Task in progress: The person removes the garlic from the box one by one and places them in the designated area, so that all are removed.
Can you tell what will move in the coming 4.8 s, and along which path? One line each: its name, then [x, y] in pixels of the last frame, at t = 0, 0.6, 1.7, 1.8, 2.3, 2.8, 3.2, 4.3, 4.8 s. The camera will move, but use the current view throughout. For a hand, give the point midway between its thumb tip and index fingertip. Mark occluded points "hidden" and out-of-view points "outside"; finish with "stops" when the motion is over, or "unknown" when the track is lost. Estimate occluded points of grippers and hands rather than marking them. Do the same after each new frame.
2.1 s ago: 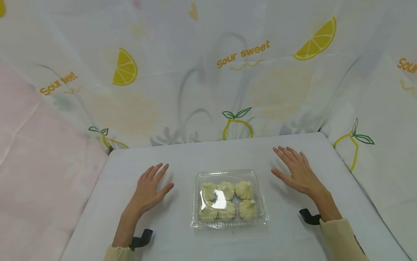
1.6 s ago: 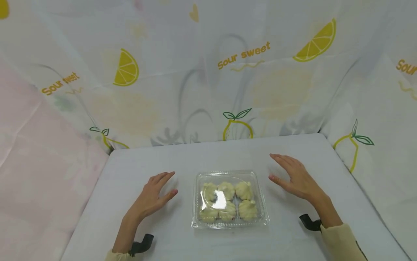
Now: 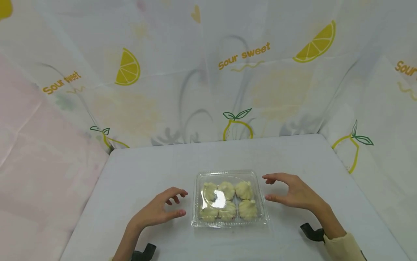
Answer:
left hand: [181, 204] [182, 210] [185, 217] stops
right hand: [260, 189] [260, 195] [260, 208] [260, 210] stops

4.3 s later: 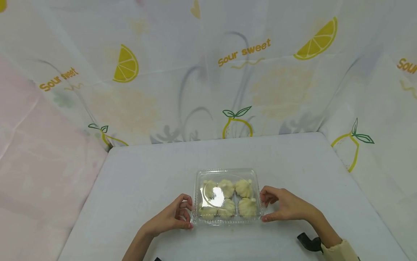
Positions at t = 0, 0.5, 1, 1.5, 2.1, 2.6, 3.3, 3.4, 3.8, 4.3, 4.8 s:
left hand: [187, 216] [187, 216] [187, 216] [187, 215] [187, 216] [192, 213] [189, 204] [190, 204] [190, 204] [188, 196] [186, 191]

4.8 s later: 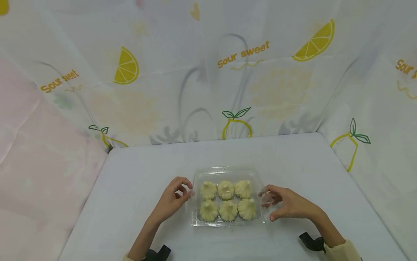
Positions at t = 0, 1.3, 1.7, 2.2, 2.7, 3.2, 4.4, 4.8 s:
clear plastic clamshell box: [228, 196] [227, 191] [226, 189] stops
left hand: [187, 191] [186, 166] [186, 162] [186, 159] [187, 160] [187, 160] [188, 163] [188, 164]

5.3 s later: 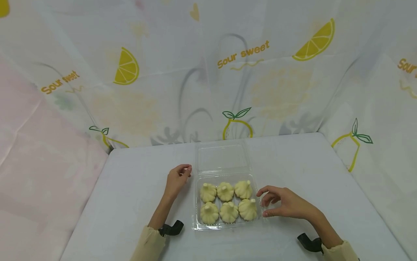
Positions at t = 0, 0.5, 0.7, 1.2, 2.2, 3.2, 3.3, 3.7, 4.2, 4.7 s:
left hand: [186, 167] [186, 173] [186, 176] [190, 185] [200, 211] [202, 212] [202, 212] [203, 211] [203, 211] [201, 208]

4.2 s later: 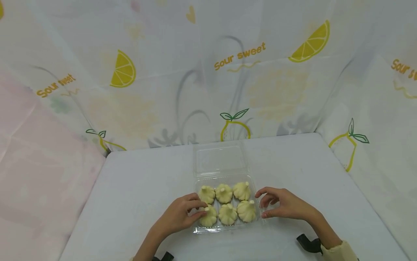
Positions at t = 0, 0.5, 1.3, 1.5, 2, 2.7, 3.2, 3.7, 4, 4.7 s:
white garlic bulb: [208, 216] [207, 214] [193, 196] [187, 192] [182, 191] [180, 193] stops
left hand: [202, 213] [199, 210] [179, 193] [172, 190] [169, 189] [169, 190] [169, 191] [172, 192] [172, 192] [188, 196]

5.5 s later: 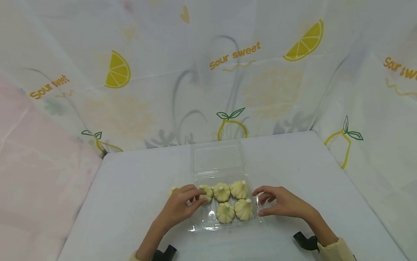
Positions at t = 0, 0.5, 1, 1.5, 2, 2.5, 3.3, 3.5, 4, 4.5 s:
white garlic bulb: [225, 212] [225, 212] [225, 212] [225, 212] [225, 212] [226, 214] [224, 213] [224, 213] [221, 213] [215, 208]
left hand: [201, 200] [208, 204] [214, 207] [217, 208] [221, 209] [222, 212] [221, 213] [220, 212] [216, 212] [208, 207]

